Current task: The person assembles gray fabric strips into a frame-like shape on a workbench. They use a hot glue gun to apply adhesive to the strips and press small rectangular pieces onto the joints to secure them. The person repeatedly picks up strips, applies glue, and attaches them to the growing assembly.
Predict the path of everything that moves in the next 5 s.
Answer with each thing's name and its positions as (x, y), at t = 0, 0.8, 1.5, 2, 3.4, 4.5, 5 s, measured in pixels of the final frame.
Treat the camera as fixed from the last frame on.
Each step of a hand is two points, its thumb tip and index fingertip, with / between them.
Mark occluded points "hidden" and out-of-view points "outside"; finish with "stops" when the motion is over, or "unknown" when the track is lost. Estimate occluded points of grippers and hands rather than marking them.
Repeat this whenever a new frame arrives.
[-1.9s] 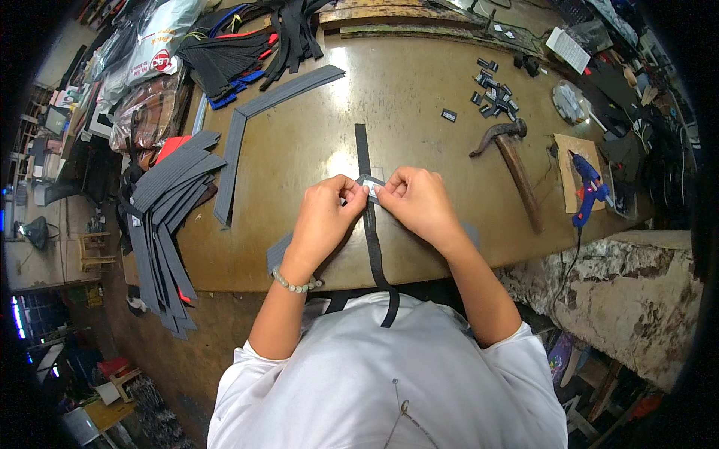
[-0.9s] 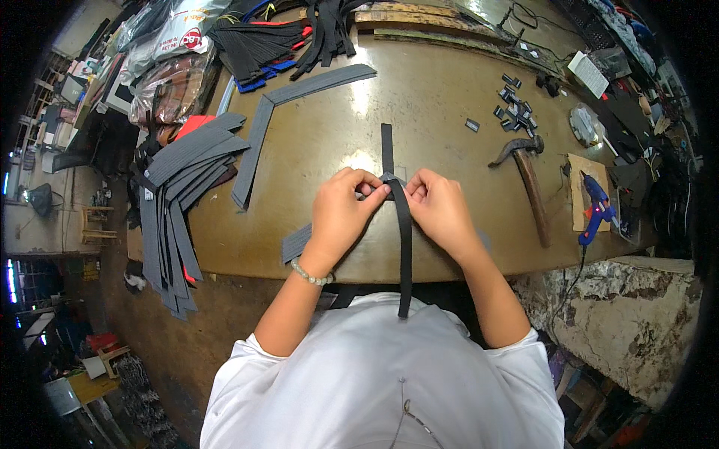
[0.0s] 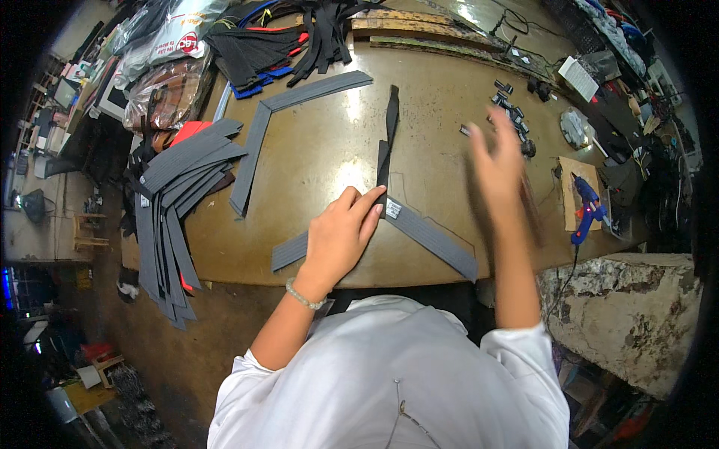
gray V-shaped fabric strip: (388, 209) (372, 208) (399, 192) (149, 187) stops
black webbing strap: (385, 155) (385, 150) (419, 137) (133, 179) hidden hidden hidden
wooden-handled hammer: (529, 204) (411, 205) (536, 196) stops
blue hot glue gun: (588, 207) (588, 207) (588, 207) (588, 207) (588, 207) (437, 189) (424, 178)
left hand: (379, 208)/(382, 190) (347, 220)/(344, 208) (378, 185)/(370, 173) (129, 193)/(124, 192) (365, 269)/(361, 261) (375, 286)/(374, 261) (376, 288)/(374, 263)
right hand: (471, 133)/(488, 115) (419, 221)/(434, 227) (534, 201)/(548, 203) (532, 203)/(546, 204) (370, 103)/(374, 99) (443, 202)/(459, 169) (418, 191)/(433, 160)

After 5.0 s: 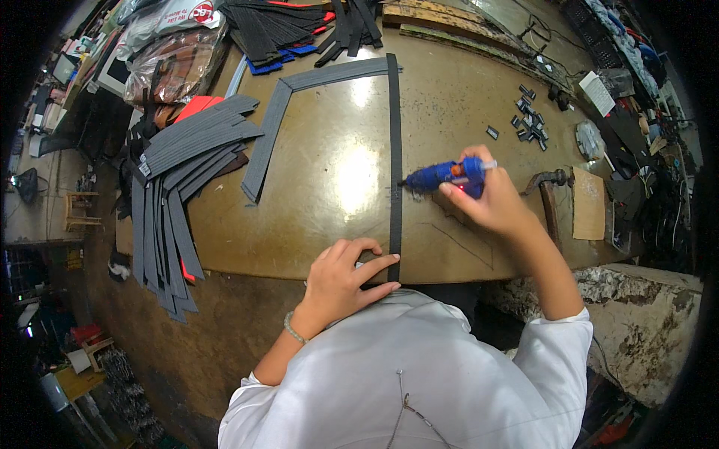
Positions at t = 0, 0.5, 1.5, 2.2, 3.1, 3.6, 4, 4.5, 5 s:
blue hot glue gun: (452, 176) (586, 166) (602, 211) (602, 211) (602, 211) (602, 204) (596, 168) (465, 165) (458, 199)
gray V-shaped fabric strip: (284, 84) (284, 84) (414, 48) (393, 178) (390, 181) (386, 180) (394, 182) stops
black webbing strap: hidden hidden hidden (388, 91) (406, 119) (487, 84) stops
left hand: (393, 284)/(395, 259) (356, 226)/(346, 204) (401, 89)/(399, 22) (387, 184)/(372, 178) (382, 190)/(389, 182) (368, 202)/(373, 190) (371, 205)/(380, 191) stops
right hand: (445, 189)/(461, 158) (572, 176)/(585, 170) (486, 124)/(499, 49) (412, 185)/(415, 172) (430, 170)/(428, 157) (581, 206)/(592, 215) (586, 181)/(601, 180) (459, 180)/(474, 150) (452, 216)/(468, 185)

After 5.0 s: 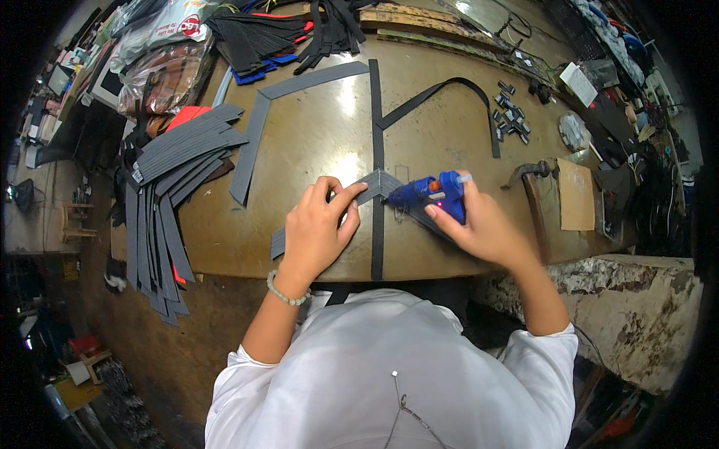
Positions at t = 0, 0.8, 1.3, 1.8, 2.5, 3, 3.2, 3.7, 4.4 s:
blue hot glue gun: (433, 192) (590, 212) stops
black webbing strap: (379, 164) (379, 164) (379, 164) (379, 164) (379, 164) (384, 181) (382, 175) (379, 166) (382, 166)
gray V-shaped fabric strip: (379, 183) (377, 190) (379, 191) (378, 197) (377, 196) (379, 196) (375, 197) (382, 198) (382, 197)
small black label: hidden hidden (513, 111) (385, 204) (387, 198) stops
left hand: (351, 207)/(362, 190) (349, 214)/(359, 197) (351, 216)/(358, 201) (350, 225)/(357, 208) (367, 249)/(375, 214) (378, 209)/(370, 193) (379, 209)/(366, 187) (381, 211)/(381, 186) (378, 204)/(382, 181)
right hand: (431, 211)/(446, 180) (529, 144)/(532, 147) (515, 110)/(516, 104) (388, 211)/(388, 201) (387, 200)/(392, 191) (390, 199)/(388, 182) (383, 188)/(377, 168) (383, 162)/(393, 154) (411, 219)/(394, 204)

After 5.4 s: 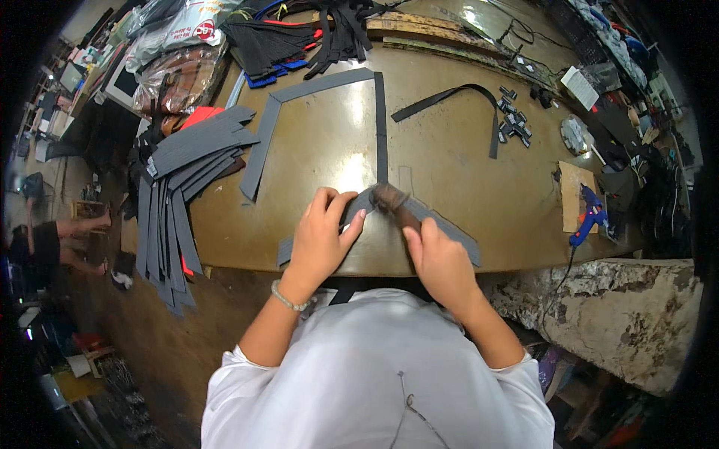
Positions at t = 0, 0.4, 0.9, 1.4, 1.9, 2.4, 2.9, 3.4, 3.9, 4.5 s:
wooden-handled hammer: (401, 214) (529, 190) stops
blue hot glue gun: (591, 213) (591, 213) (591, 213) (591, 213) (591, 213) (591, 213) (519, 171) (453, 168) (540, 173) (585, 209)
black webbing strap: (382, 168) (382, 159) (403, 153) (397, 184) (397, 210) (399, 216) (406, 207) stops
gray V-shaped fabric strip: (376, 198) (381, 184) (394, 184) (398, 200) (396, 193) (398, 196) (404, 188) (405, 186) stops
left hand: (361, 216)/(353, 198) (366, 201)/(357, 199) (382, 199)/(374, 184) (385, 195)/(380, 191) (383, 197)/(386, 183) (387, 193)/(389, 182) (386, 210)/(386, 201) (387, 205)/(389, 197) (373, 201)/(379, 185) (385, 175)/(372, 128)
right hand: (408, 231)/(427, 230) (525, 198)/(534, 191) (386, 185)/(395, 199) (405, 169)/(396, 128) (407, 227)/(396, 205) (516, 256)/(521, 255) (521, 191)/(532, 176) (446, 183)/(460, 158) (540, 196)/(543, 188) (403, 216)/(395, 198)

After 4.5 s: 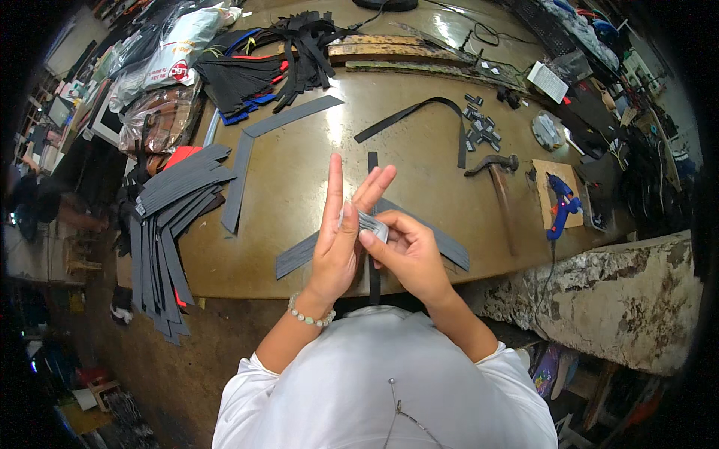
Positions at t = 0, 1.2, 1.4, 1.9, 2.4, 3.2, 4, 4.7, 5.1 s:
bunch of black-and-white labels: (368, 226) (377, 257) (310, 251) (325, 271) (320, 270) (325, 291) (324, 264) (326, 263) (330, 266)
left hand: (344, 201)/(333, 156) (320, 210)/(333, 214) (239, 207)/(249, 199) (252, 216)/(257, 206) (265, 218)/(269, 206) (274, 232)/(277, 223) (353, 255)/(351, 247) (359, 256)/(359, 252) (363, 262)/(361, 257)
right hand: (370, 237)/(362, 221) (413, 265)/(407, 255) (469, 231)/(466, 223) (343, 287)/(341, 248) (342, 293)/(320, 283) (355, 300)/(341, 288) (366, 268)/(363, 248) (377, 258)/(370, 254) (376, 261)/(370, 257)

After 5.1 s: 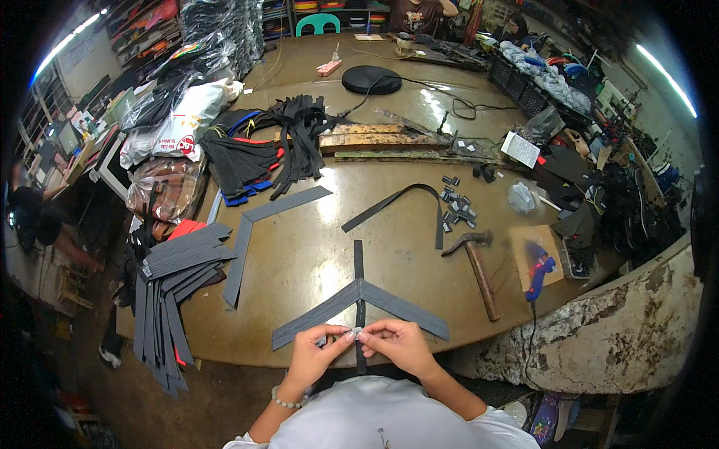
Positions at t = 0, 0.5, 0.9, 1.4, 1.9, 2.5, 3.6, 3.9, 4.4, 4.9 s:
black webbing strap: (361, 306) (361, 306) (361, 306) (361, 306) (361, 306) (361, 306) (364, 316) (365, 315) (381, 294) (378, 289)
bunch of black-and-white labels: (321, 340) (325, 339) (323, 340) (327, 328) (317, 297) (336, 310) hidden hidden hidden hidden
small white label: (356, 333) (359, 332) (357, 333) (364, 321) (362, 284) (361, 297) stops
left hand: (350, 337)/(349, 332) (353, 335)/(351, 329) (352, 336)/(350, 331) (356, 326)/(354, 321) (350, 288)/(350, 285) (356, 303)/(351, 301) (353, 303)/(349, 295) stops
right hand: (362, 336)/(357, 332) (365, 334)/(359, 331) (363, 333)/(357, 330) (368, 323)/(364, 320) (391, 279)/(374, 279) (365, 297)/(366, 296) (363, 367)/(347, 343) (375, 331)/(362, 318) (376, 294)/(365, 286) (371, 287)/(364, 283)

